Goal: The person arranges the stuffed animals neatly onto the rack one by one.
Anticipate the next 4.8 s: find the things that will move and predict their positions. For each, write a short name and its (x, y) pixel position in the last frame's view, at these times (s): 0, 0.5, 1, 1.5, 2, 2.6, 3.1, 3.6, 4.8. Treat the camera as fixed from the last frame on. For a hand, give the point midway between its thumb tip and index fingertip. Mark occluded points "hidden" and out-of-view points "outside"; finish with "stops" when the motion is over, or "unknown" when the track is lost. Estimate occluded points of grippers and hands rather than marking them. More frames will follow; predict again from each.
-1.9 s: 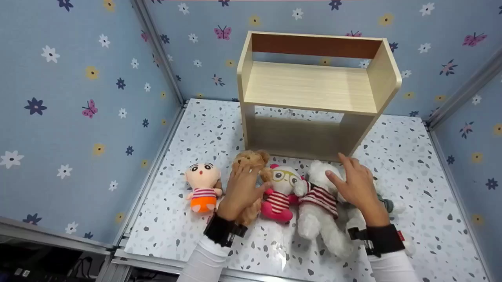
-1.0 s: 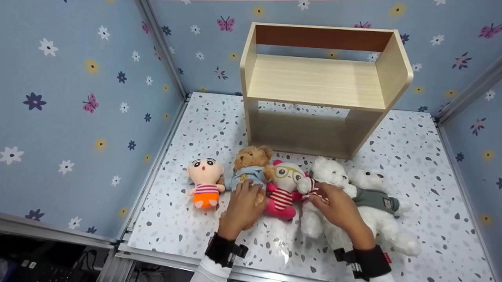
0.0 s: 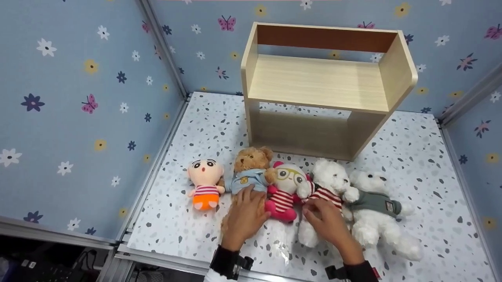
left hand: (262, 199) (261, 198) (250, 193) (248, 193) (247, 194) (248, 194) (245, 196) (240, 193) (232, 196)
right hand: (299, 205) (297, 207) (293, 204) (281, 203) (255, 217) (250, 224) (247, 222) (244, 224) (243, 225)

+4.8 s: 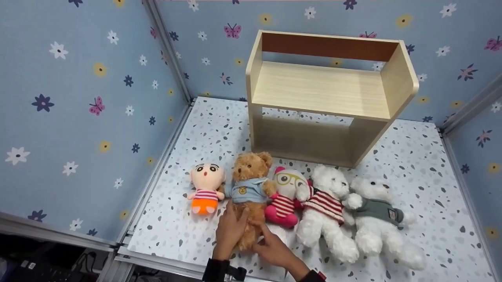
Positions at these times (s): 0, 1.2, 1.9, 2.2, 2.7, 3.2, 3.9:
left hand: (233, 200) (235, 203) (235, 201) (234, 198) (234, 196) (236, 195) (243, 193)
right hand: (244, 230) (244, 227) (248, 228) (249, 228) (251, 229) (253, 231) (255, 229)

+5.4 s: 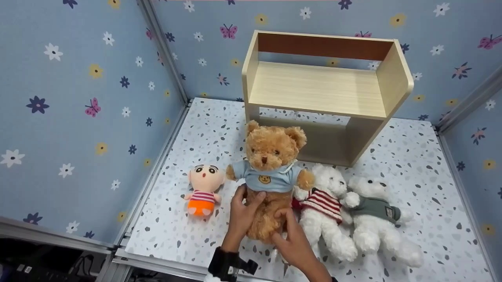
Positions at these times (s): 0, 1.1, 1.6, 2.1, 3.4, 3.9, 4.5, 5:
brown teddy bear in light blue shirt: (269, 180) (273, 176) (275, 170) (278, 163) (279, 144) (282, 140) (287, 133) (291, 120)
left hand: (254, 184) (263, 179) (263, 173) (262, 164) (263, 148) (265, 143) (272, 135) (277, 126)
right hand: (269, 221) (273, 216) (276, 210) (283, 203) (350, 155) (370, 133) (370, 117) (369, 118)

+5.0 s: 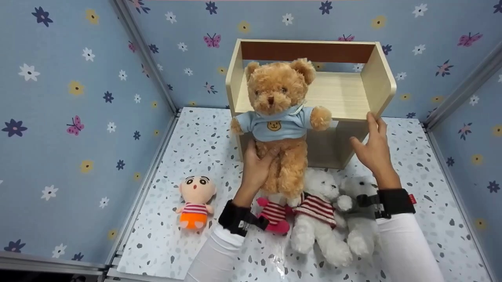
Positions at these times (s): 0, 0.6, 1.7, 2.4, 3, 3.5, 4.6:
brown teddy bear in light blue shirt: (278, 128) (286, 110) (305, 89) (305, 75) (305, 63) (308, 56) (307, 61)
left hand: (264, 134) (274, 121) (287, 104) (289, 89) (288, 80) (289, 71) (285, 74)

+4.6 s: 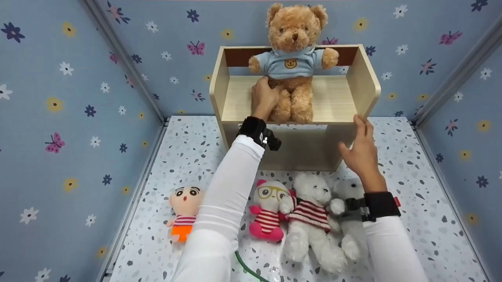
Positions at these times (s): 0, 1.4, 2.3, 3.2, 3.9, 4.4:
left hand: (271, 80) (274, 80) (270, 84) (262, 137) (259, 194) (252, 211)

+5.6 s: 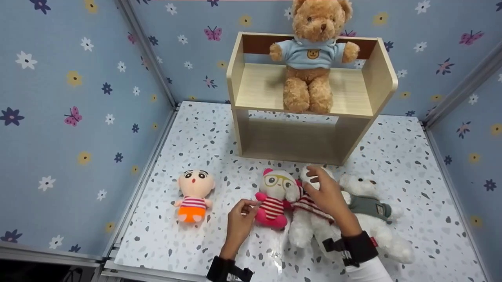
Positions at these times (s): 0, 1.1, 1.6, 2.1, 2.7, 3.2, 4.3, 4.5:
right hand: (299, 172) (253, 221) (260, 227) (273, 222) (266, 215) (270, 209) (270, 214) (270, 215)

